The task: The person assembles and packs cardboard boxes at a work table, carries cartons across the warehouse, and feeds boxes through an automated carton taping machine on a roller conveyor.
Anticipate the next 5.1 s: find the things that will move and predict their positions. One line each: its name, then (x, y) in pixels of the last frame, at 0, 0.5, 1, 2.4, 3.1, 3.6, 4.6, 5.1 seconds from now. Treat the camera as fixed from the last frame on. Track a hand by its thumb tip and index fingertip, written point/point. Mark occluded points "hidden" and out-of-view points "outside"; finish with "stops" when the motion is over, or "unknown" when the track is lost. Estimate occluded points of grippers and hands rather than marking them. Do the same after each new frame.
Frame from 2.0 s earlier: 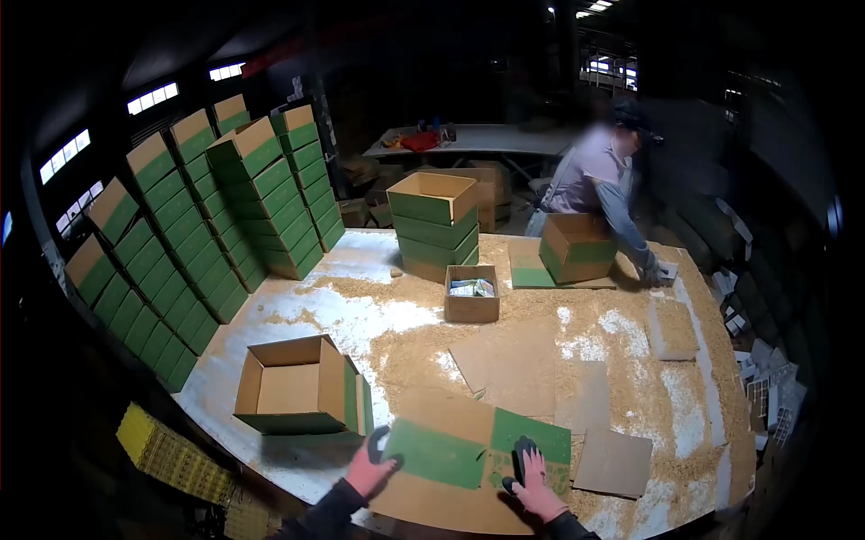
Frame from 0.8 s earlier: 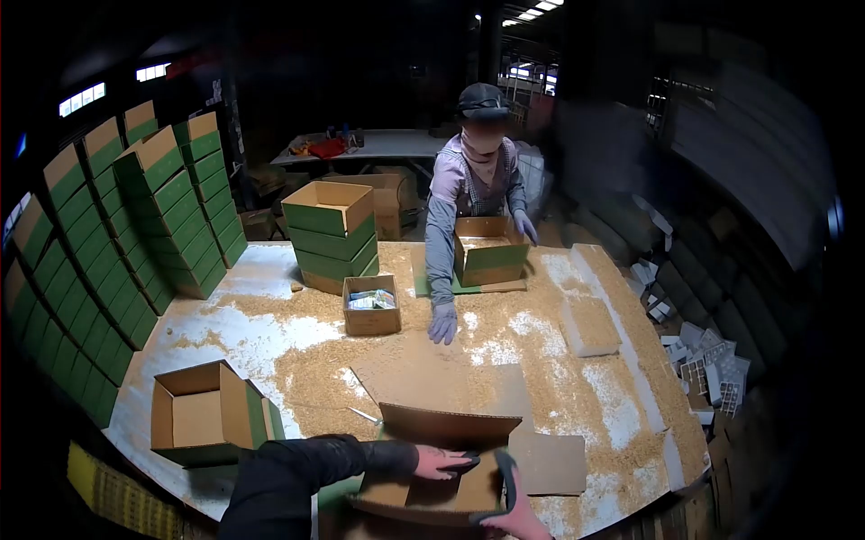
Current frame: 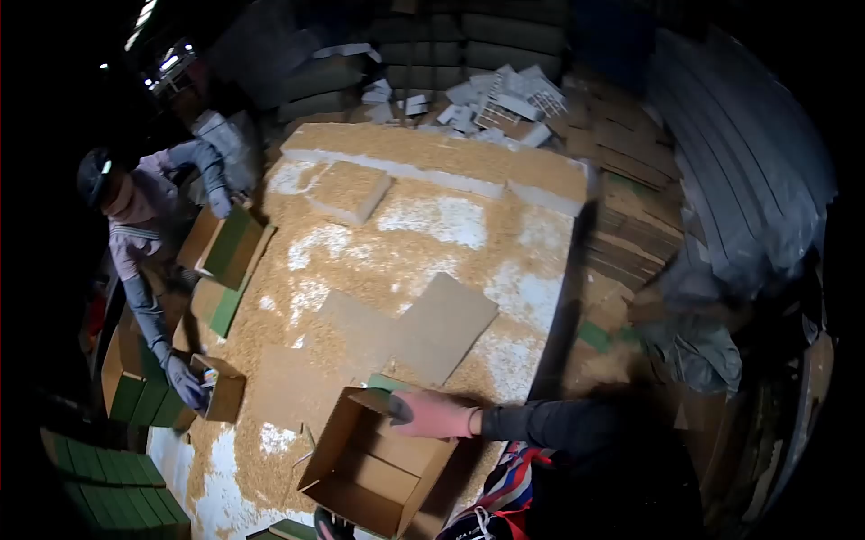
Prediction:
green and brown carton: (378, 459) (377, 461) (375, 463) (395, 442) (416, 439) (416, 439) (371, 462) outside
white foam tray of husks: (546, 182) (545, 220) (543, 249) (403, 436) (431, 432) (431, 432) hidden hidden
brown cardboard sheet: (443, 327) (443, 327) (443, 327) (435, 332) (429, 293) (332, 244) (366, 472) outside

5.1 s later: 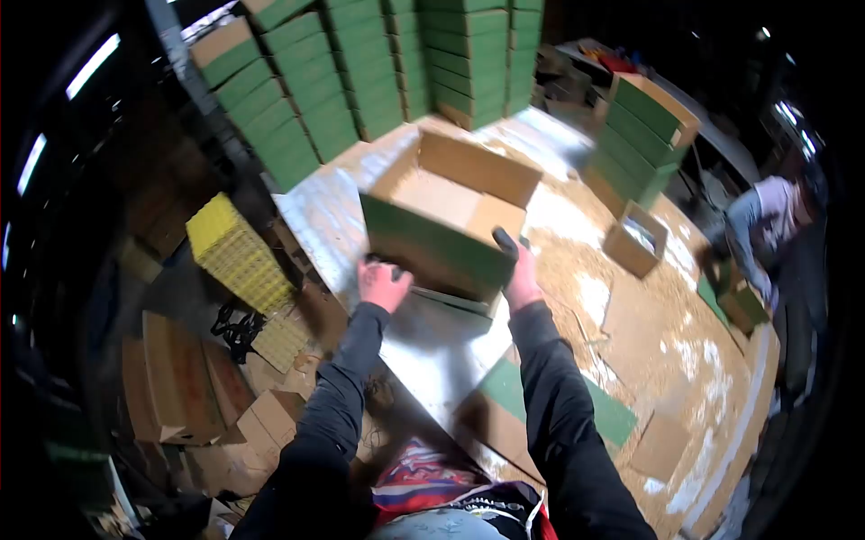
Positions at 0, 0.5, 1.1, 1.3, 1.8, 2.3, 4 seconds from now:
green and brown carton: (541, 412) (531, 412) (519, 413) (516, 417) (605, 388) (612, 431) (627, 422)

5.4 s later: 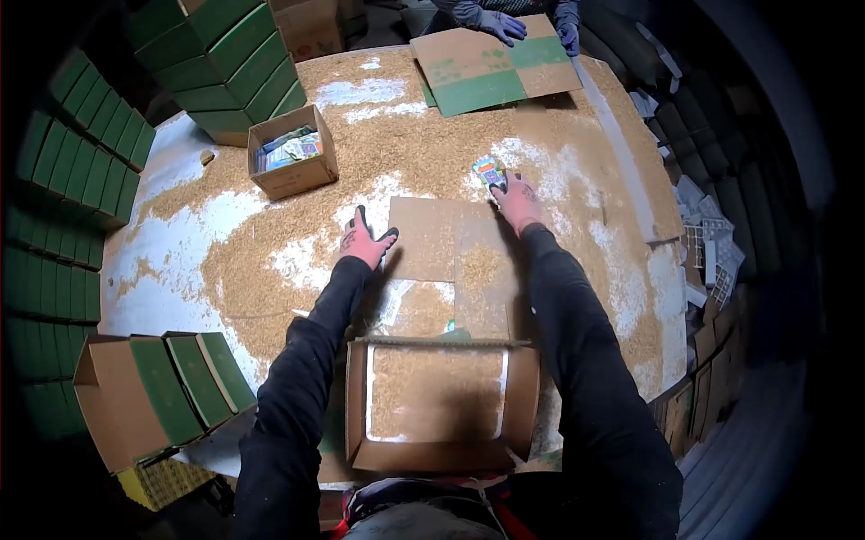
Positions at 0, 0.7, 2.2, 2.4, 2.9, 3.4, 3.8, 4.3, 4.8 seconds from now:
green and brown carton: (441, 408) (441, 408) (227, 377) (79, 402) (125, 436) stops
green and brown carton: (331, 439) (331, 439) (331, 439) (331, 439) (377, 416) (387, 462) (413, 462) (451, 427) (455, 440)
brown cardboard sheet: (439, 240) (339, 194) (210, 410) (77, 369) (88, 399) hidden hidden hidden hidden
colorful printed card: (488, 171) (523, 244) (285, 347) (88, 355) hidden hidden hidden hidden hidden
left hand: (390, 237)/(354, 208) (256, 254)/(254, 226) (145, 522)/(121, 512) (133, 465)/(119, 451) (288, 437)/(273, 426) (230, 452)/(232, 425) (311, 445)/(312, 422) (425, 413)/(454, 398) (338, 332)/(317, 284)
right hand: (496, 190)/(507, 178) (540, 258)/(533, 252) (312, 437)/(289, 421) (105, 416)/(96, 369) (372, 430)/(389, 398) (442, 535)/(438, 522) (452, 514)/(442, 503) (495, 506)/(479, 482) (483, 445)/(538, 405)

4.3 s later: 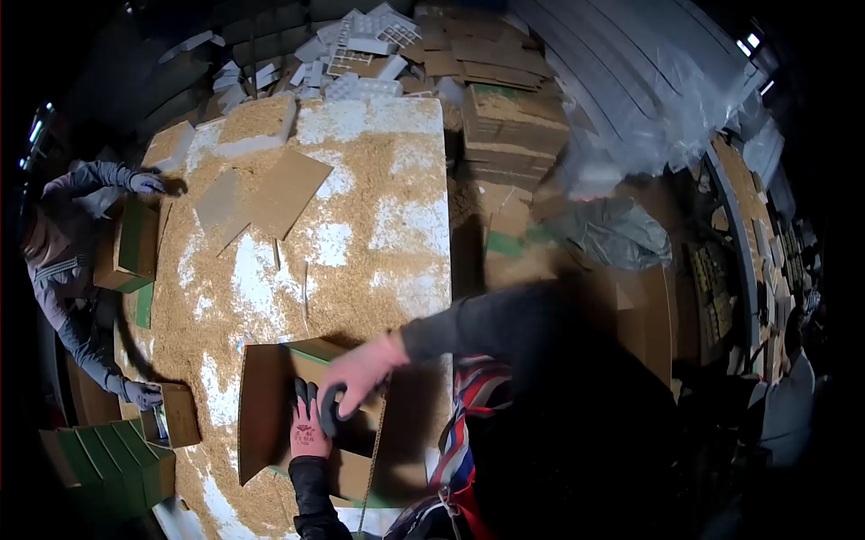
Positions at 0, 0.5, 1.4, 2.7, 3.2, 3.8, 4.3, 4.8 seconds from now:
green and brown carton: (311, 418) (324, 419) (393, 349) (367, 392) (370, 396) (377, 400) (392, 414) (329, 392)
white foam tray of husks: (254, 126) (254, 126) (254, 126) (254, 126) (254, 126) (270, 137) (253, 141) (239, 349)
brown cardboard sheet: hidden hidden hidden (423, 102) (290, 103) (245, 119) (230, 127) (166, 346)
left hand: (325, 423)/(314, 398) (249, 464)/(225, 464) (417, 377)/(397, 375) (365, 465)/(354, 481) (369, 464)/(362, 495) (368, 466)/(365, 490) (389, 482)/(386, 501) (305, 448)/(299, 457)
right hand: (360, 422)/(334, 426) (332, 398)/(320, 332) (474, 211)/(467, 208) (451, 67)/(448, 61) (281, 73)/(279, 70) (282, 115)/(308, 114) (267, 113)/(276, 114) (215, 254)/(218, 274)

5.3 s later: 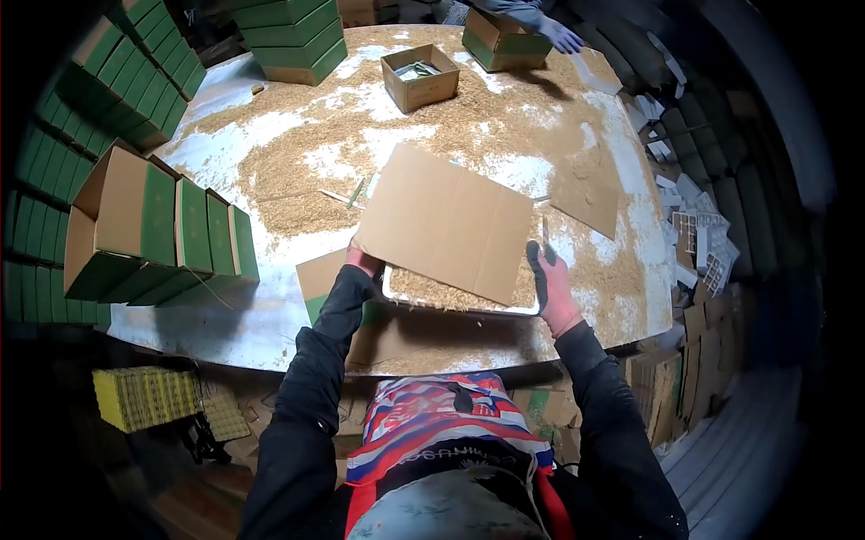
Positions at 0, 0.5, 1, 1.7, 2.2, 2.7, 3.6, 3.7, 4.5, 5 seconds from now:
brown cardboard sheet: (446, 223) (436, 229) (460, 242) stops
bunch of colorful printed cards: (389, 182) (389, 182) (400, 169) (398, 200) (417, 51) (410, 63) hidden hidden hidden hidden
bunch of colorful printed cards: (453, 173) (453, 173) (453, 173) (460, 200) (452, 60) (431, 57) hidden hidden hidden hidden
colorful printed card: hidden hidden hidden hidden hidden hidden (391, 120) (387, 100) hidden hidden
colorful printed card: hidden hidden hidden hidden hidden hidden (473, 205) (492, 182) (425, 43) (434, 50)
left hand: (381, 239)/(382, 228) (411, 242)/(394, 216) (396, 172)/(386, 154) (389, 207)/(391, 203) (413, 63)/(408, 54) (391, 74)/(387, 58) (388, 130)/(378, 122) (386, 115)/(378, 104) (395, 127)/(389, 110) (441, 266)/(436, 238)
right hand: (532, 251)/(525, 249) (456, 227)/(456, 184) (453, 169)/(441, 160) (479, 198)/(474, 196) (468, 68)/(469, 66) (451, 68)/(449, 64) (487, 201)/(484, 194) (504, 183)/(502, 182) (436, 43)/(435, 43) (443, 32)/(444, 34)

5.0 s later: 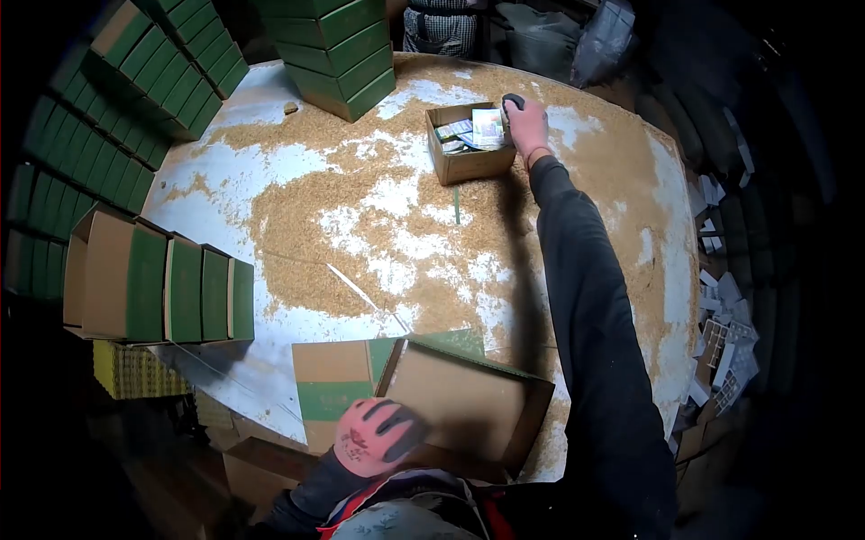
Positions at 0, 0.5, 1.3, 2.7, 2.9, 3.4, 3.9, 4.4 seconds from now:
green and brown carton: (185, 290) (185, 290) (185, 290) (185, 290) (185, 290) (160, 283) (120, 205) (120, 206)
green and brown carton: (119, 277) (119, 277) (119, 277) (119, 277) (119, 277) (153, 268) (104, 195) (101, 196)
green and brown carton: (462, 405) (446, 396) (456, 390) (50, 259) (67, 298) (99, 223) (76, 181) (76, 182)
green and brown carton: (215, 294) (215, 294) (215, 294) (215, 294) (215, 294) (186, 291) (139, 212) (137, 214)
green and brown carton: (242, 300) (242, 300) (242, 300) (242, 300) (242, 300) (211, 299) (158, 222) (154, 222)
brown cardboard sheet: (457, 405) (457, 405) (457, 405) (48, 265) (56, 294) hidden hidden hidden
colorful printed card: (488, 128) (464, 133) (478, 132) (46, 250) (63, 296) hidden hidden hidden
left hand: (412, 445)/(414, 420) (428, 415)/(424, 400) (442, 425)/(432, 412) (94, 323)/(85, 310) (106, 328)/(99, 316) (89, 303)/(83, 298) (182, 284)/(166, 277) (182, 283)/(171, 278)
right hand: (505, 102)/(507, 102) (484, 124)/(485, 126) (500, 137)/(504, 124) (55, 270)/(71, 218) (91, 298)/(94, 247) (198, 317)/(201, 283) (152, 229)/(150, 210) (232, 133)/(236, 129)

